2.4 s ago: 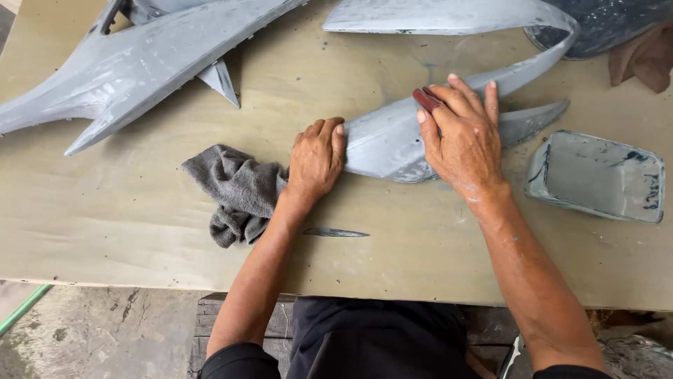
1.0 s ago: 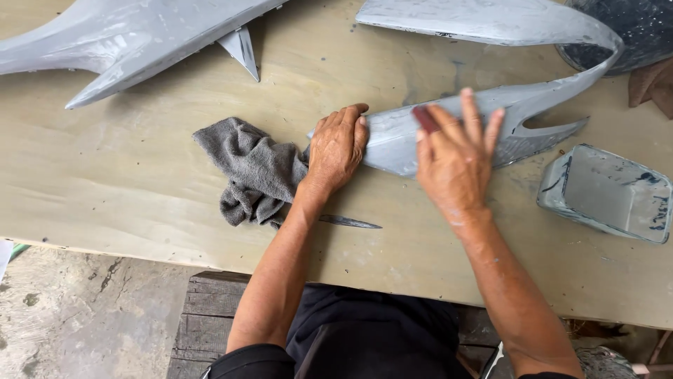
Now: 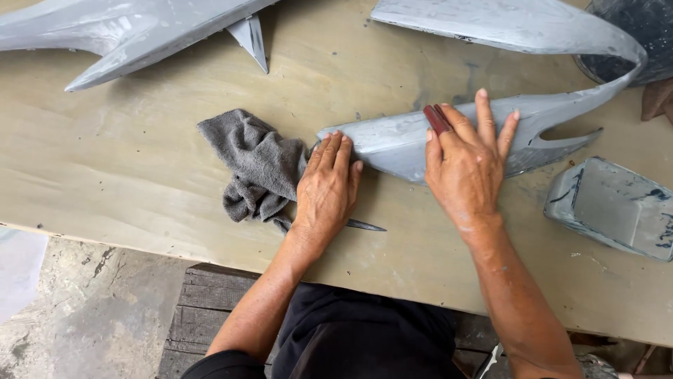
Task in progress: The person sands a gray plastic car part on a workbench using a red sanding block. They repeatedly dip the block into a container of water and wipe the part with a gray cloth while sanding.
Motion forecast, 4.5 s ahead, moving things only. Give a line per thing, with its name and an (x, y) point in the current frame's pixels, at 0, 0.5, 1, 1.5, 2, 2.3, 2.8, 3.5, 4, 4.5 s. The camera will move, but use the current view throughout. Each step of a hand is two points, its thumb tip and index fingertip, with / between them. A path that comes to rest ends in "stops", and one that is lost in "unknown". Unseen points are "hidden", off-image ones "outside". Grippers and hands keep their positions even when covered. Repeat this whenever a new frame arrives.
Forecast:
red sanding block: (437, 120) (425, 123) (409, 124) (389, 116) (380, 118) (372, 122) (428, 110) (417, 126) stops
left hand: (360, 162)/(348, 138) (361, 166)/(345, 143) (364, 170)/(343, 143) (365, 170)/(341, 143) (363, 172)/(341, 142) stops
right hand: (432, 133)/(437, 121) (420, 133)/(424, 125) (405, 136)/(410, 127) (388, 130)/(390, 119) (383, 130)/(382, 119) (372, 135)/(374, 122) (427, 124)/(427, 114) (415, 137)/(416, 126) (411, 143)/(412, 133) (415, 141)/(417, 130)

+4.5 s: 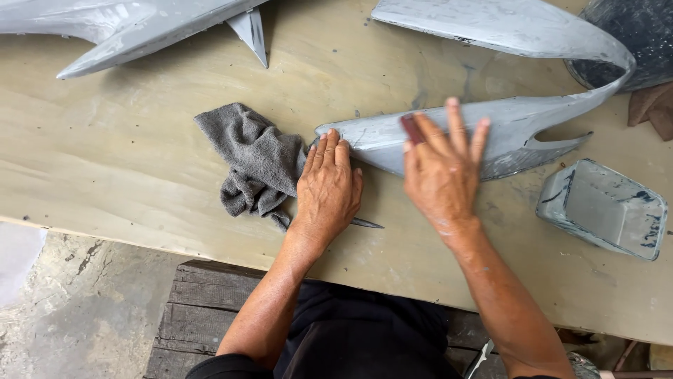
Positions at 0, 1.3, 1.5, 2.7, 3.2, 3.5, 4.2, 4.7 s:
red sanding block: (413, 130) (364, 141) (388, 132) (379, 132) (384, 129) (366, 132) (422, 120) (405, 121)
left hand: (357, 173)/(341, 144) (340, 173)/(327, 126) stops
right hand: (411, 140)/(413, 130) (364, 153)/(365, 141) (383, 146)/(384, 131) (379, 142)/(381, 129) (384, 140)/(387, 130) (365, 147)/(364, 127) (419, 133)/(423, 121) (401, 134)/(406, 126)

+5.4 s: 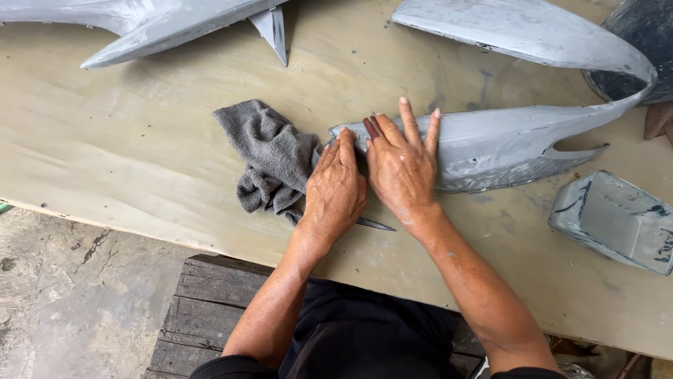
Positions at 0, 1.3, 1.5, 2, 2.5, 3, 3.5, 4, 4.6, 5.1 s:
red sanding block: (373, 128) (388, 131) (424, 126) (423, 126) (418, 126) (420, 130) (408, 133) (407, 137) (401, 139) (387, 144)
right hand: (371, 142)/(374, 131) (387, 143)/(389, 132) (419, 138)/(425, 129) (420, 136)/(425, 126) (414, 140)/(419, 129) (414, 142)/(420, 130) (406, 143)/(409, 131) (405, 148)/(408, 131) (399, 149)/(403, 137) (387, 155)/(389, 143)

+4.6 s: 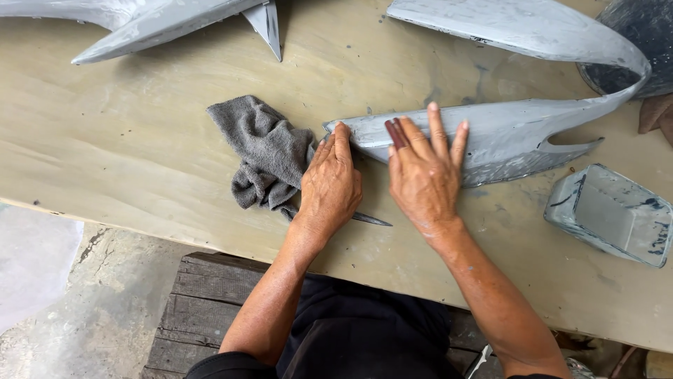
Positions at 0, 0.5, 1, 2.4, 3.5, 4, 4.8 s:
red sanding block: (396, 134) (383, 139) (380, 134) (374, 132) (414, 139) (416, 140) (454, 138)
left hand: (345, 172)/(337, 125) (345, 173)/(336, 126) (345, 173)/(336, 126) (345, 174)/(336, 126) (351, 174)/(354, 133) stops
right hand: (395, 144)/(399, 132) (382, 150)/(385, 138) (380, 147)/(381, 132) (374, 143)/(377, 131) (412, 151)/(414, 142) (419, 151)/(420, 142) (447, 148)/(452, 132)

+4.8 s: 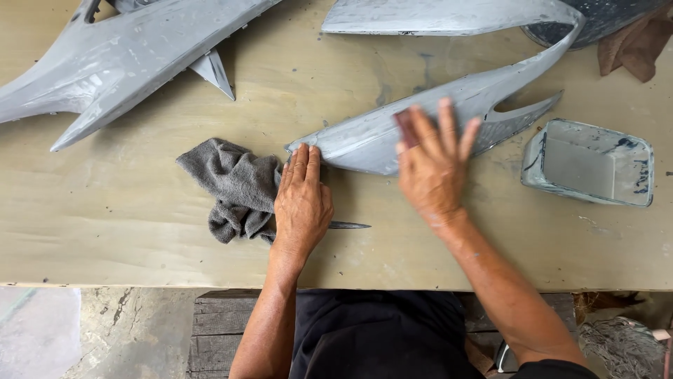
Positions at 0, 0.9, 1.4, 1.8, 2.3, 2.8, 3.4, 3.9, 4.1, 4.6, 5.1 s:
red sanding block: (407, 127) (449, 112) (428, 117) (454, 104) (425, 114) (433, 105) (450, 92) (428, 102) (410, 112) (428, 97) (430, 90)
gray V-shaped plastic body panel: (467, 101) (465, 104) (480, 101) (492, 92) (484, 91) (474, 94) (471, 94) stops
left hand: (318, 188)/(313, 148) (316, 187)/(313, 148) (390, 95)/(383, 88) (399, 94)/(391, 106) (395, 100)/(392, 97) (375, 108)/(377, 101) (369, 113)/(370, 103) (370, 117)/(369, 104) stops
right hand: (402, 138)/(404, 122) (444, 122)/(445, 119) (422, 129)/(422, 113) (449, 118)/(450, 111) (425, 126)/(425, 117) (432, 113)/(433, 107) (446, 104)/(449, 102) (425, 113)/(424, 105) (408, 120)/(407, 114) (426, 108)/(427, 105) (430, 103)/(432, 98)

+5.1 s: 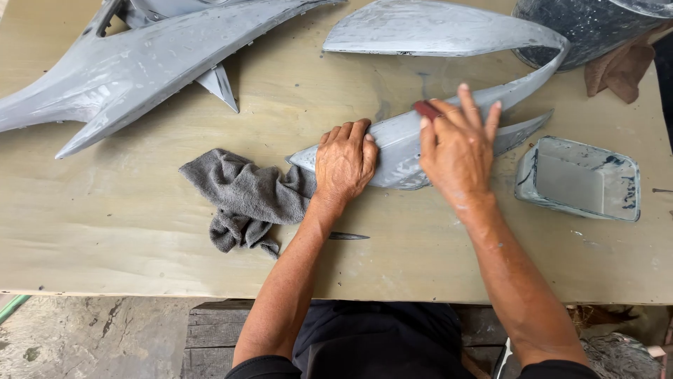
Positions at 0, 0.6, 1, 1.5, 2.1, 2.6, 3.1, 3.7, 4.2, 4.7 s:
red sanding block: (427, 111) (413, 116) (421, 112) (412, 116) (391, 126) (383, 130) (367, 140) (382, 132) (387, 130) (371, 134)
left hand: (367, 137)/(368, 124) (367, 137)/(368, 123) (367, 137)/(368, 123) (360, 134)/(362, 116) (336, 145)/(344, 122) (321, 151)/(325, 134) (319, 149)/(325, 135) (318, 149)/(322, 133) (317, 148)/(321, 134) (316, 143)/(323, 136)
right hand: (427, 122)/(429, 118) (414, 129)/(412, 118) (420, 124)/(422, 119) (412, 126)/(413, 119) (390, 137)/(391, 130) (382, 144)/(384, 135) (368, 152)/(370, 144) (382, 140)/(384, 132) (387, 139)/(389, 135) (372, 145)/(373, 135)

